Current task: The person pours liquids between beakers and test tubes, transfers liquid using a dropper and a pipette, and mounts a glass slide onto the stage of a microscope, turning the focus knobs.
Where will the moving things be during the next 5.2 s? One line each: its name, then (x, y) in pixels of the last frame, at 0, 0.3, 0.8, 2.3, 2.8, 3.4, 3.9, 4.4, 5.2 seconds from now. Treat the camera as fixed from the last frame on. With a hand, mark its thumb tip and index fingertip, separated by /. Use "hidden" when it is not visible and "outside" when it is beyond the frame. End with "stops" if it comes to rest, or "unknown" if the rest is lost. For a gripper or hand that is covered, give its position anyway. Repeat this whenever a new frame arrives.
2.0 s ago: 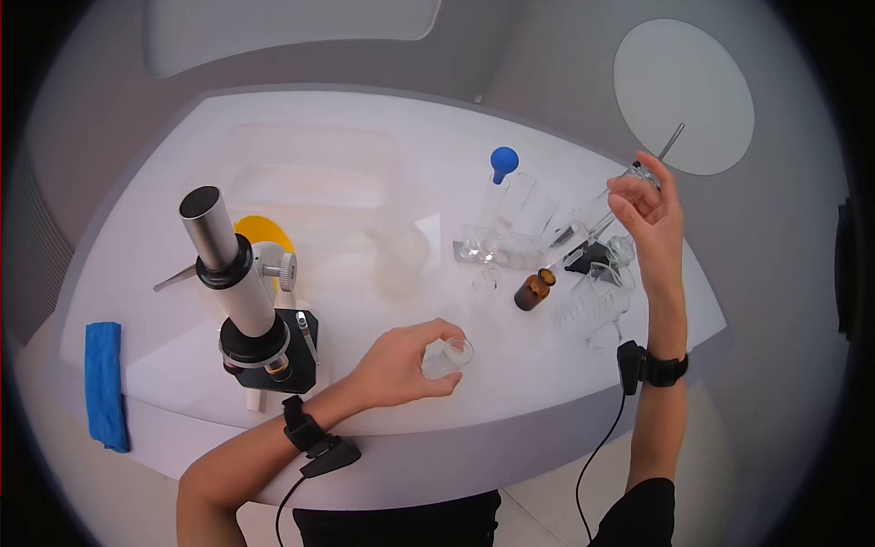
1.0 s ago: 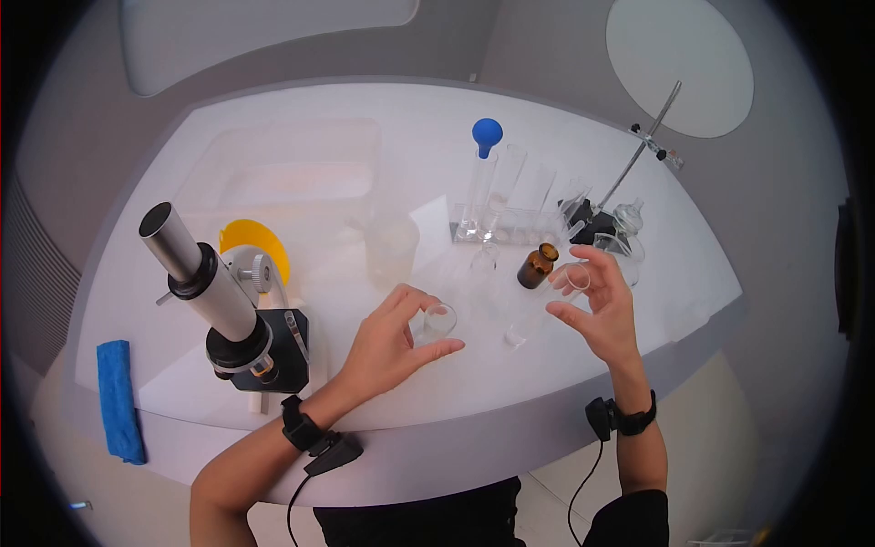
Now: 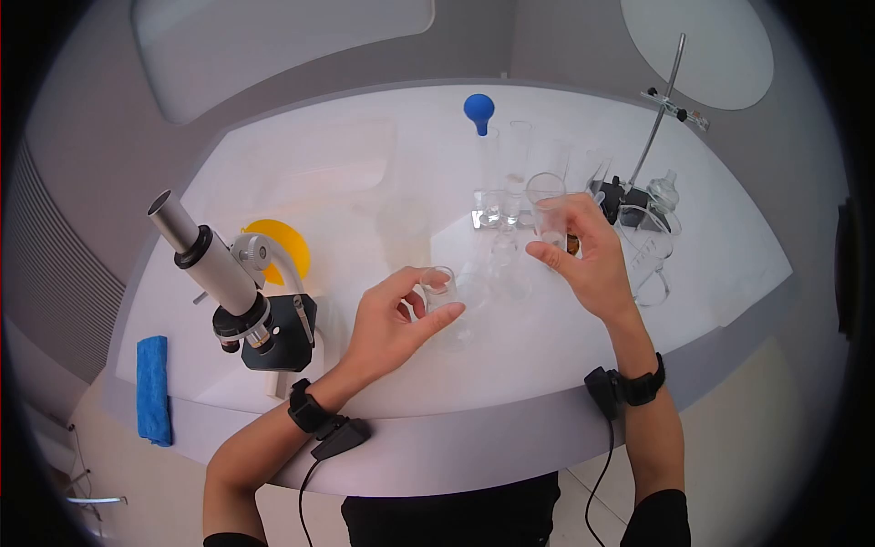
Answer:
glass conical flask: (435, 294) (472, 282) (460, 266) (465, 290) (465, 294) stops
glass test tube: (548, 216) (538, 214) (550, 218) (534, 244) stops
left hand: (461, 314)/(446, 286) (494, 306)/(478, 278) (482, 280)/(470, 254) (488, 312)/(480, 274) (487, 316)/(478, 283) (485, 317)/(474, 283) stops
right hand: (532, 250)/(541, 210) (534, 259)/(539, 201) (545, 239)/(543, 191) (540, 259)/(517, 231) stops

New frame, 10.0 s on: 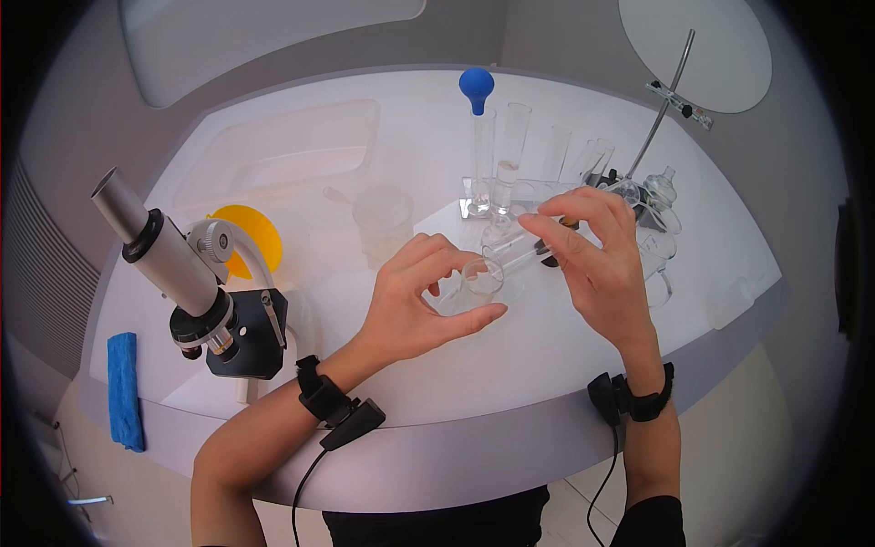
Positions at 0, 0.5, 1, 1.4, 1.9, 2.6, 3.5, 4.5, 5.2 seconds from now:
glass conical flask: (473, 287) (473, 288) (471, 288) (470, 288) (461, 290) (461, 295) (462, 294) (487, 300) (554, 238)
glass test tube: (551, 226) (550, 228) (550, 229) (548, 236) (599, 163) (557, 138) (534, 155) (542, 144) (542, 144)

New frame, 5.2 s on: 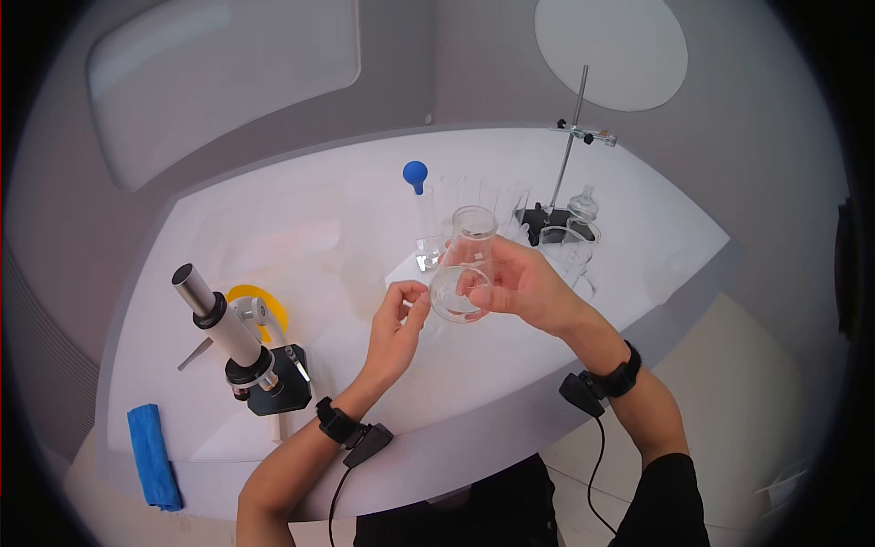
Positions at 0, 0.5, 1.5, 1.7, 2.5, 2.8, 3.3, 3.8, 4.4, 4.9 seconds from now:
glass conical flask: (465, 271) (486, 213) (609, 204) (621, 230) (602, 230) (600, 221) (582, 208) (574, 210) (580, 208) (595, 208)
right hand: (471, 296)/(451, 255) (493, 229)/(469, 193) (608, 217)/(608, 195) (620, 243)/(625, 217) (615, 245)/(606, 216) (615, 229)/(597, 208) (604, 212)/(583, 205) (598, 216)/(580, 209) (597, 223)/(581, 216) (608, 222)/(591, 214)

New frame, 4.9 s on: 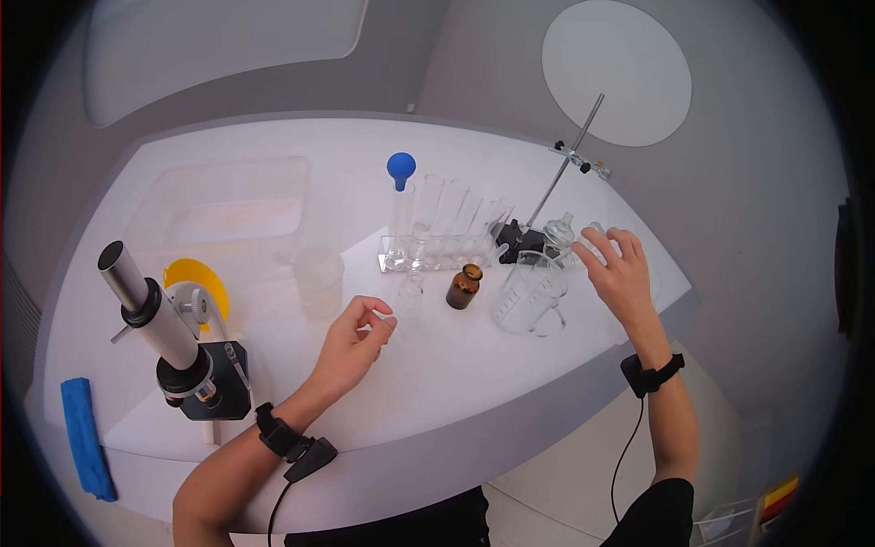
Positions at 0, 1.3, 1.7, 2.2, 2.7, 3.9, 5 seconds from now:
glass conical flask: (587, 246) (600, 299) (588, 300) (576, 304) stops
right hand: (594, 262)/(580, 250) (593, 299)/(599, 292) (575, 307)/(585, 295) (566, 318)/(566, 325) (544, 329)/(550, 339) (461, 176)/(473, 152) (550, 272)/(559, 238)

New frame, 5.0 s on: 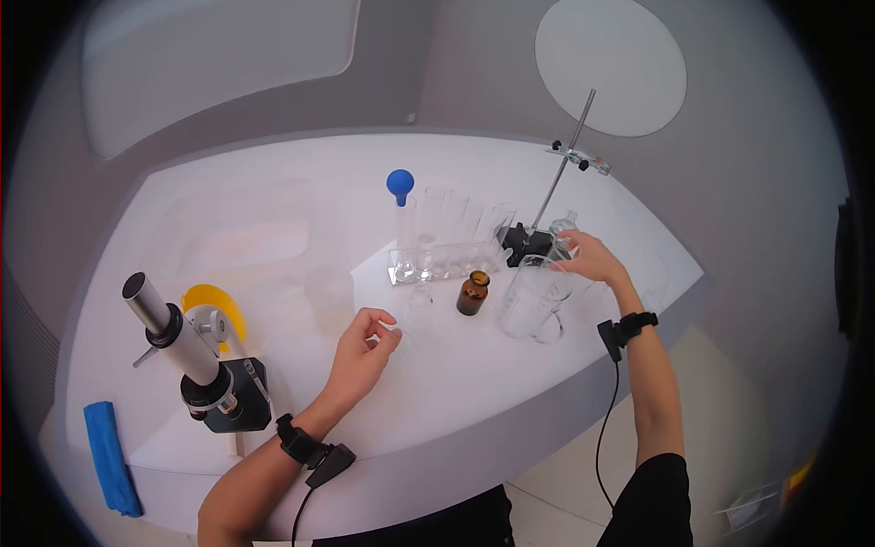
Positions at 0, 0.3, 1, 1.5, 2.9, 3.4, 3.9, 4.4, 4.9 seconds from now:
glass beaker: (562, 260) (609, 234) (427, 311) (428, 334) (414, 311) (408, 322) (411, 319) (416, 321) (409, 319)
glass test tube with liquid: (429, 224) (429, 224) (429, 224) (429, 224) (429, 224) (429, 224) (429, 225) (428, 229) (474, 183)
left hand: (400, 333)/(393, 327) (401, 335)/(394, 326) (430, 377)/(407, 316) (415, 382)/(425, 322) (420, 358)/(401, 299) (419, 365)/(402, 302) (416, 360)/(397, 300) stops
right hand: (556, 271)/(563, 236) (609, 244)/(618, 198) (405, 357)/(402, 289) (414, 378)/(375, 309) (389, 340)/(391, 273) (389, 345)/(389, 279) (431, 202)/(450, 184) (422, 210)/(438, 210) (492, 138)/(493, 141)

